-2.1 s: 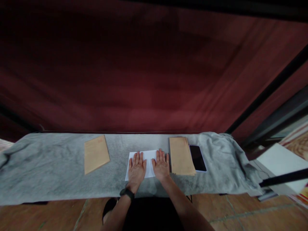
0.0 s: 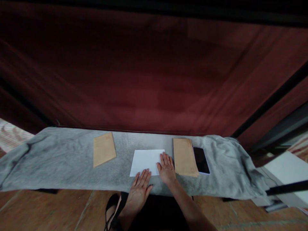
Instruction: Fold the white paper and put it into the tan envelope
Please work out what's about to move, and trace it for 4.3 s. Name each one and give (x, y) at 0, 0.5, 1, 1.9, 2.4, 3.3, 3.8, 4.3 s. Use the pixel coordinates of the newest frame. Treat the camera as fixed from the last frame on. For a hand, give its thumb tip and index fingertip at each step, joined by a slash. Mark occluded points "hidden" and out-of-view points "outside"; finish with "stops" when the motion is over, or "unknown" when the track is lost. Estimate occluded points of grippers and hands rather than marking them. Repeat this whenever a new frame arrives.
left hand: (151, 186)/(152, 173) (150, 177)/(150, 166) (145, 167)/(143, 158) (164, 159)/(165, 153) (138, 166)/(136, 158) (140, 162)/(141, 159) (142, 166)/(133, 159) (137, 167)/(136, 154)
right hand: (159, 164)/(161, 155) (155, 176)/(155, 166) (157, 177)/(161, 166) (157, 177)/(161, 166) (159, 177)/(161, 166) (156, 169)/(155, 158) (162, 162)/(157, 161) (159, 175)/(153, 182)

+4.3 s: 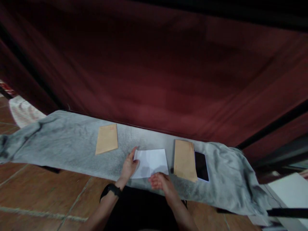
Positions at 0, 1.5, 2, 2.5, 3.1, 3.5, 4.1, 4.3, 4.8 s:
left hand: (136, 161)/(137, 149) (146, 160)/(144, 151) (148, 162)/(144, 151) (145, 161)/(141, 151) (137, 164)/(136, 153) (151, 170)/(150, 160) (152, 163)/(151, 154) (147, 158)/(145, 150) (138, 152)/(140, 150)
right hand: (157, 173)/(151, 179) (152, 157)/(154, 150) (158, 157)/(163, 150) (154, 165)/(157, 157) stops

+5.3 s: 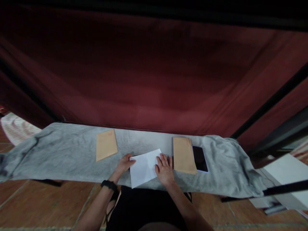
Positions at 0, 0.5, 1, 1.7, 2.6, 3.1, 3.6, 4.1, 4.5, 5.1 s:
white paper: (145, 167) (147, 166) (149, 163) (152, 159) (152, 160) (152, 161) (152, 161) (151, 161) (153, 161) (154, 161)
right hand: (157, 166)/(157, 158) (159, 181)/(151, 171) (160, 177)/(154, 171) (162, 164)/(161, 159) (159, 165)/(157, 157) (156, 167)/(157, 158) (155, 167)/(157, 158) (156, 167)/(157, 158) (160, 163)/(164, 151) (161, 160)/(157, 159)

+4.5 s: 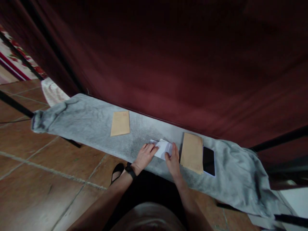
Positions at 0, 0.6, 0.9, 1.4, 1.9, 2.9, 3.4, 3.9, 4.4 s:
white paper: (161, 149) (163, 150) (163, 148) (163, 150) (160, 149) (152, 147) stops
left hand: (153, 152)/(158, 149) (160, 157)/(169, 156) (159, 157)/(167, 151) (141, 140)/(139, 141) (149, 143)/(145, 141) (139, 149)/(138, 145) (156, 155)/(157, 146) (155, 148)/(154, 140) (150, 146)/(147, 137)
right hand: (168, 153)/(173, 143) (170, 151)/(167, 149) (174, 154)/(168, 151) (181, 143)/(177, 145) (173, 144)/(171, 145) (167, 144)/(166, 142) (159, 145)/(158, 139) (161, 147)/(166, 140) (161, 147)/(166, 141)

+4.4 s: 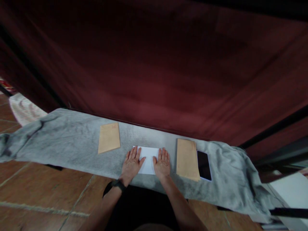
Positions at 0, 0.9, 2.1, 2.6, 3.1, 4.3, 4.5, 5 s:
white paper: (147, 160) (145, 160) (146, 160) (148, 160) (151, 154) (142, 157) stops
left hand: (144, 158)/(140, 149) (152, 179)/(152, 165) (150, 153)/(153, 147) (150, 146)/(150, 148) (143, 161)/(142, 162) (134, 156)/(134, 156) (133, 156)/(134, 154) (133, 155)/(133, 154)
right hand: (155, 158)/(161, 150) (152, 168)/(152, 158) (157, 174)/(161, 163) (163, 171)/(168, 160) (167, 165)/(168, 157) (155, 158)/(153, 160) (156, 158)/(154, 158) (154, 159)/(153, 152)

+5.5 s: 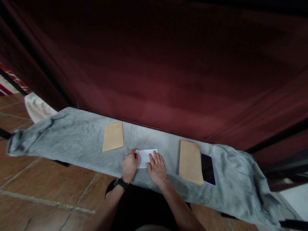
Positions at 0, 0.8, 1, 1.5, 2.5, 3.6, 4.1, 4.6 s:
white paper: (146, 158) (146, 158) (146, 158) (146, 158) (147, 158) (147, 158) (152, 162) (153, 162)
left hand: (136, 155)/(135, 154) (147, 161)/(144, 152) (145, 161)/(140, 152) (148, 164)/(142, 152) (146, 165)/(140, 153) (140, 163)/(143, 161) (141, 161)/(143, 162) (142, 162)/(142, 158)
right hand: (149, 164)/(150, 155) (150, 163)/(151, 154) (151, 162)/(154, 153) (154, 159)/(155, 152) (153, 169)/(154, 159) (159, 164)/(155, 161) (164, 157)/(163, 152) (160, 161)/(160, 153)

